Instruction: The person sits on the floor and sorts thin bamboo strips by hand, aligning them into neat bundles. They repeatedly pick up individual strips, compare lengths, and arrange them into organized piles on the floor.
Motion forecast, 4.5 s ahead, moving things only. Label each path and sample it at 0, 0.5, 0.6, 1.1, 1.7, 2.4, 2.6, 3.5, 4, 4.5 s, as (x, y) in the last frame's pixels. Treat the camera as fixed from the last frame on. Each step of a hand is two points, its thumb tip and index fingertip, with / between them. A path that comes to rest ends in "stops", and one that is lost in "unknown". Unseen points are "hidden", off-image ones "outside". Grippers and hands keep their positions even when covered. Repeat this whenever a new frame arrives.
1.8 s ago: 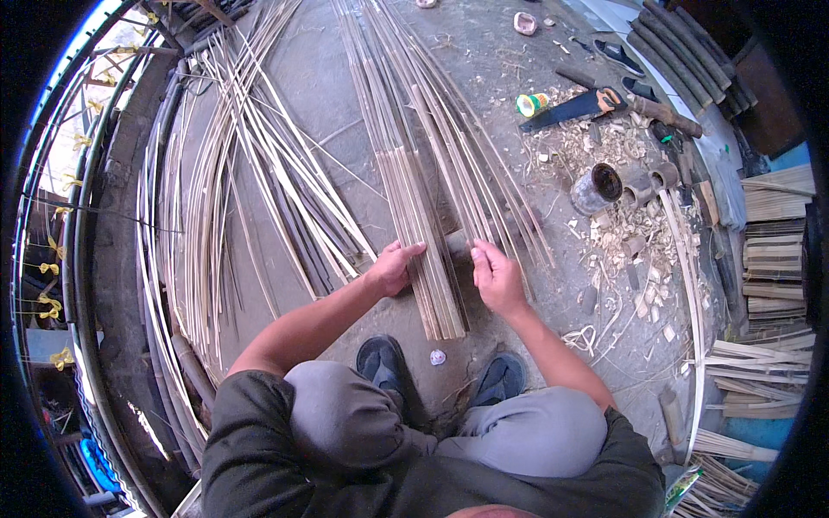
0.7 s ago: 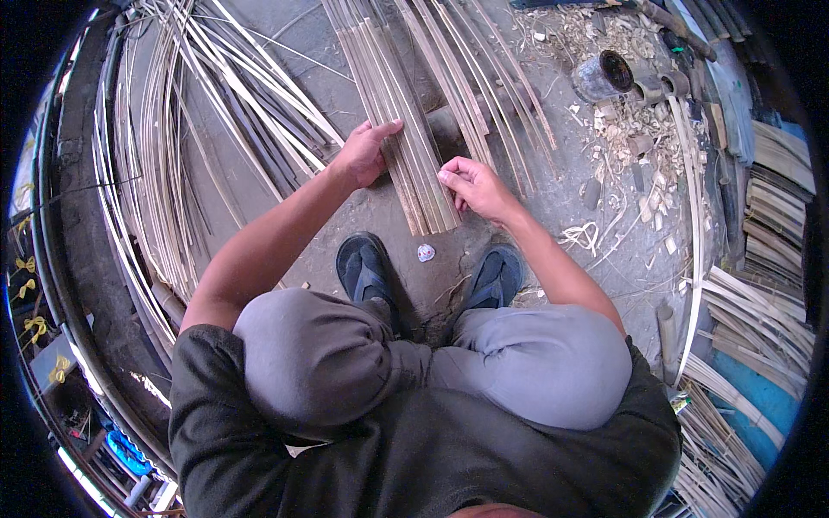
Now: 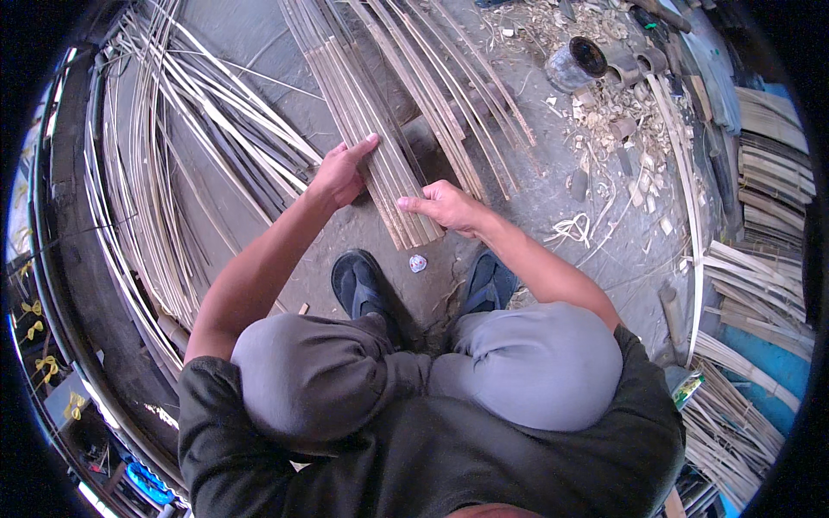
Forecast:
flat bundle of bamboo strips: (359, 110) (363, 106) (362, 107) (366, 112) (364, 110) (324, 69) (310, 70) (313, 59) (309, 71) (309, 70)
thin bamboo strip: hidden hidden hidden hidden hidden hidden hidden (263, 63) (185, 95) (159, 130)
left hand: (372, 138)/(378, 138) (364, 133)/(378, 139) (363, 135)/(376, 141) (362, 135)/(371, 140) (366, 135)/(373, 137) (367, 134)/(373, 143) (349, 143)/(355, 155) (315, 144)/(327, 151) (254, 221)/(265, 211) (226, 187)/(236, 180)
right hand: (400, 205)/(405, 219) (405, 206)/(402, 208) (408, 206)/(404, 204) (413, 206)/(406, 199) (411, 205)/(408, 201) (402, 206)/(402, 203) (383, 216)/(386, 210) (378, 215)/(385, 213) (384, 217)/(389, 215) (390, 217)/(399, 210)

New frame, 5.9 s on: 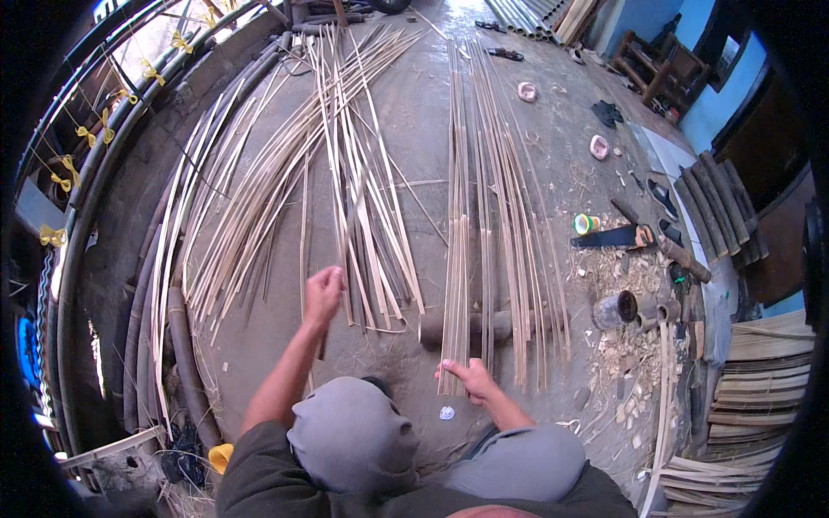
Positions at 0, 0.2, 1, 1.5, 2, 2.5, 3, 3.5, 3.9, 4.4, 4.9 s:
thin bamboo strip: (339, 194) (296, 175) (298, 150) hidden hidden hidden hidden hidden hidden hidden hidden
thin bamboo strip: hidden hidden hidden (426, 185) (383, 165) (355, 165) (343, 183) hidden hidden hidden hidden
thin bamboo strip: hidden hidden hidden hidden hidden hidden hidden (457, 233) (385, 185) (391, 180) (225, 228)
left hand: (340, 268)/(346, 273) (284, 253)/(284, 250) (284, 229)/(272, 205) (412, 280)/(415, 279) (389, 263)/(395, 259) (371, 241)/(380, 239) (363, 250)/(371, 251) (433, 291)/(430, 294) (376, 268)/(385, 273) (360, 265)/(365, 257) (231, 377)/(230, 371)

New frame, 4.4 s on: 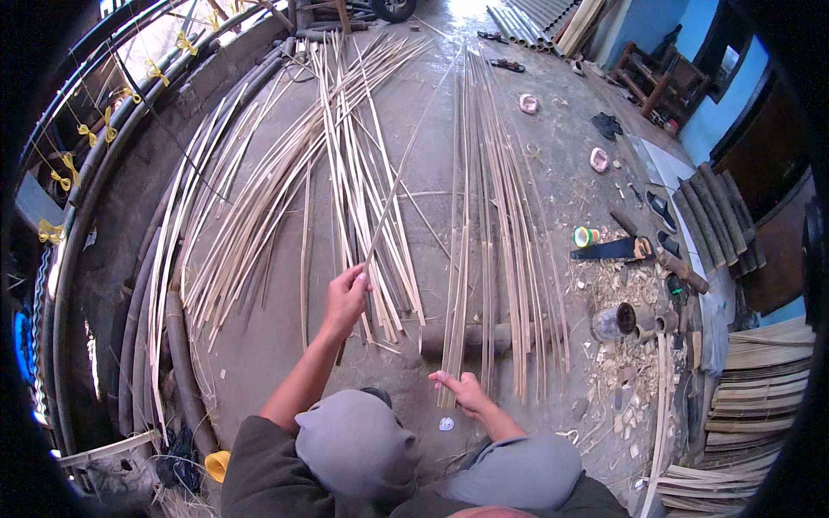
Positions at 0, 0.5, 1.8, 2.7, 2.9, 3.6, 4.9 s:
thin bamboo strip: (392, 192) (224, 236) (231, 187) hidden hidden hidden hidden
thin bamboo strip: hidden hidden hidden (380, 174) (375, 175) (345, 183) hidden
left hand: (360, 276)/(365, 269) (228, 385)/(228, 380) (214, 251)/(214, 252) (384, 299)/(396, 301) (388, 288)/(397, 290) (381, 253)/(380, 254) (224, 245)/(224, 248)

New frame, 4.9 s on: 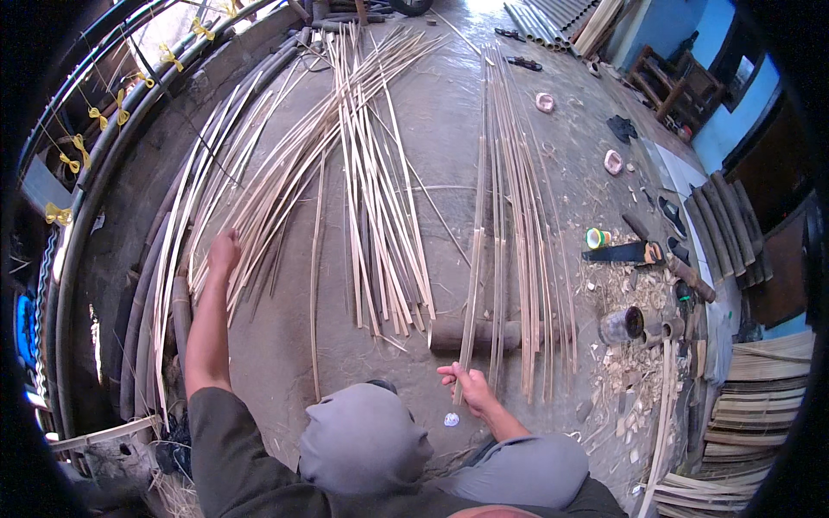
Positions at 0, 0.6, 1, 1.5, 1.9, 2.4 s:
thin bamboo strip: hidden (464, 234) (435, 198) (361, 170) (368, 166) hidden
left hand: (235, 231)/(235, 234) (421, 287)/(416, 281) (425, 278)/(431, 284) (381, 248)/(386, 249) (370, 229)/(377, 231) (463, 321)/(461, 317)
right hand: (456, 364)/(441, 371) (452, 362)/(434, 371) (467, 359)/(445, 369) (465, 358)/(444, 368) (469, 361)/(463, 356) (481, 361)/(486, 347)

